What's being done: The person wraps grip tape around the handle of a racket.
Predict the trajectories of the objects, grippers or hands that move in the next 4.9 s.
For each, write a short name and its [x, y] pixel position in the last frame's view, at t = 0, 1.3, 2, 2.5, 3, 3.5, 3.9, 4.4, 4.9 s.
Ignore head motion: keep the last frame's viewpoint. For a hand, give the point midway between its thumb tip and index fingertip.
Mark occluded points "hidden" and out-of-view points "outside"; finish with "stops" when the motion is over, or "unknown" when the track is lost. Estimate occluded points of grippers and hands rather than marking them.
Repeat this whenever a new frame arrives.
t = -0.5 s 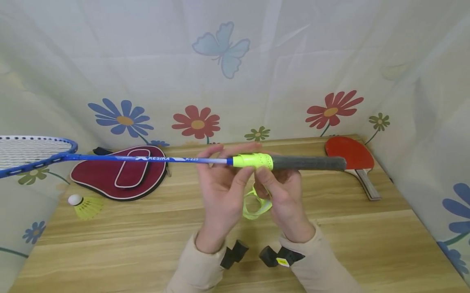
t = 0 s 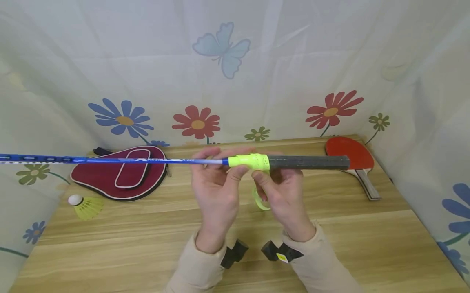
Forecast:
blue badminton racket: [153, 161] [160, 155] [154, 159] [159, 158] [167, 161] [160, 160] [159, 159] stops
neon yellow grip tape: [253, 163] [257, 162] [253, 161] [256, 165] [265, 162] [260, 164] [259, 165] [257, 167] [261, 167]
left hand: [229, 155] [234, 153] [229, 153] [229, 155] [238, 158] [235, 155] [233, 156] [231, 158] [236, 159]
right hand: [248, 165] [256, 165] [251, 166] [255, 163] [265, 163] [262, 167] [258, 167] [256, 164] [261, 171]

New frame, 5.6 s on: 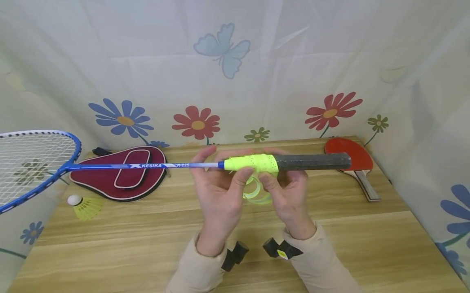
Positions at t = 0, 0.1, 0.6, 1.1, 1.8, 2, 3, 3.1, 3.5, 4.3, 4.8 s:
blue badminton racket: [151, 166] [151, 166] [144, 175] [146, 174] [151, 168] [153, 169] [152, 171] [154, 170] [151, 169] [146, 168] [143, 168]
right hand: [255, 161] [256, 161] [255, 168] [250, 167] [256, 164] [261, 166] [258, 161] [259, 162] [257, 165] [257, 171] [255, 171]

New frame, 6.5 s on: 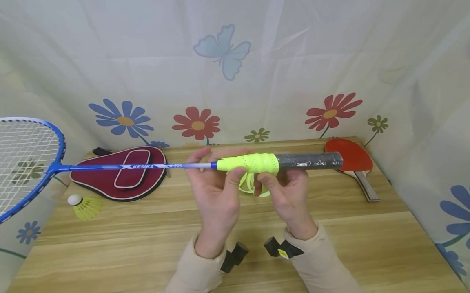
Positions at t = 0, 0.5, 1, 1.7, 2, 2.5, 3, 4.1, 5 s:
blue badminton racket: [141, 167] [144, 166] [142, 167] [145, 166] [140, 179] [138, 181] [134, 175] [136, 169] [135, 164]
neon yellow grip tape: [251, 165] [253, 167] [252, 169] [259, 168] [262, 170] [256, 171] [250, 166] stops
left hand: [222, 155] [222, 157] [222, 157] [229, 157] [249, 159] [247, 167] [242, 160] stops
right hand: [254, 167] [257, 165] [256, 170] [267, 169] [272, 170] [265, 171] [256, 170] [259, 163] [259, 164]

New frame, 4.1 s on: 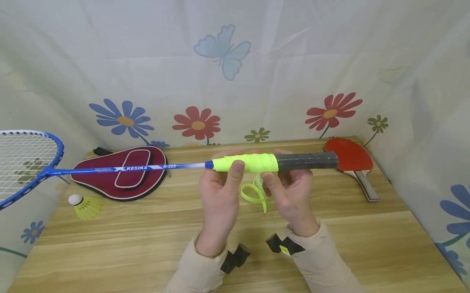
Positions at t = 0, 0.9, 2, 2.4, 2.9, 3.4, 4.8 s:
blue badminton racket: [136, 168] [135, 163] [129, 164] [137, 166] [138, 166] [132, 166] [125, 165]

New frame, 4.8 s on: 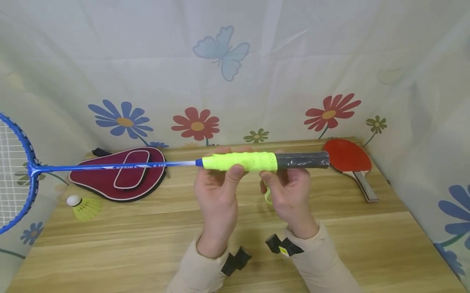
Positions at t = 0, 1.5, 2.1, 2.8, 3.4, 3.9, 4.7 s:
blue badminton racket: [124, 165] [129, 173] [126, 161] [127, 156] stops

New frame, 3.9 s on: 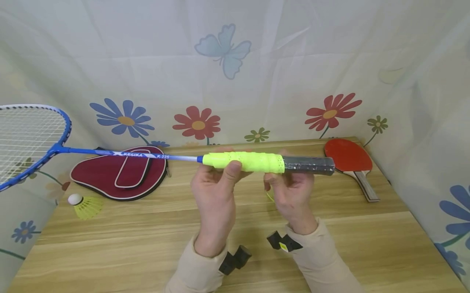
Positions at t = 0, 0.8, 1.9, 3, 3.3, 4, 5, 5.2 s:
blue badminton racket: [131, 155] [128, 154] [124, 165] [118, 161] [115, 162] [124, 154] stops

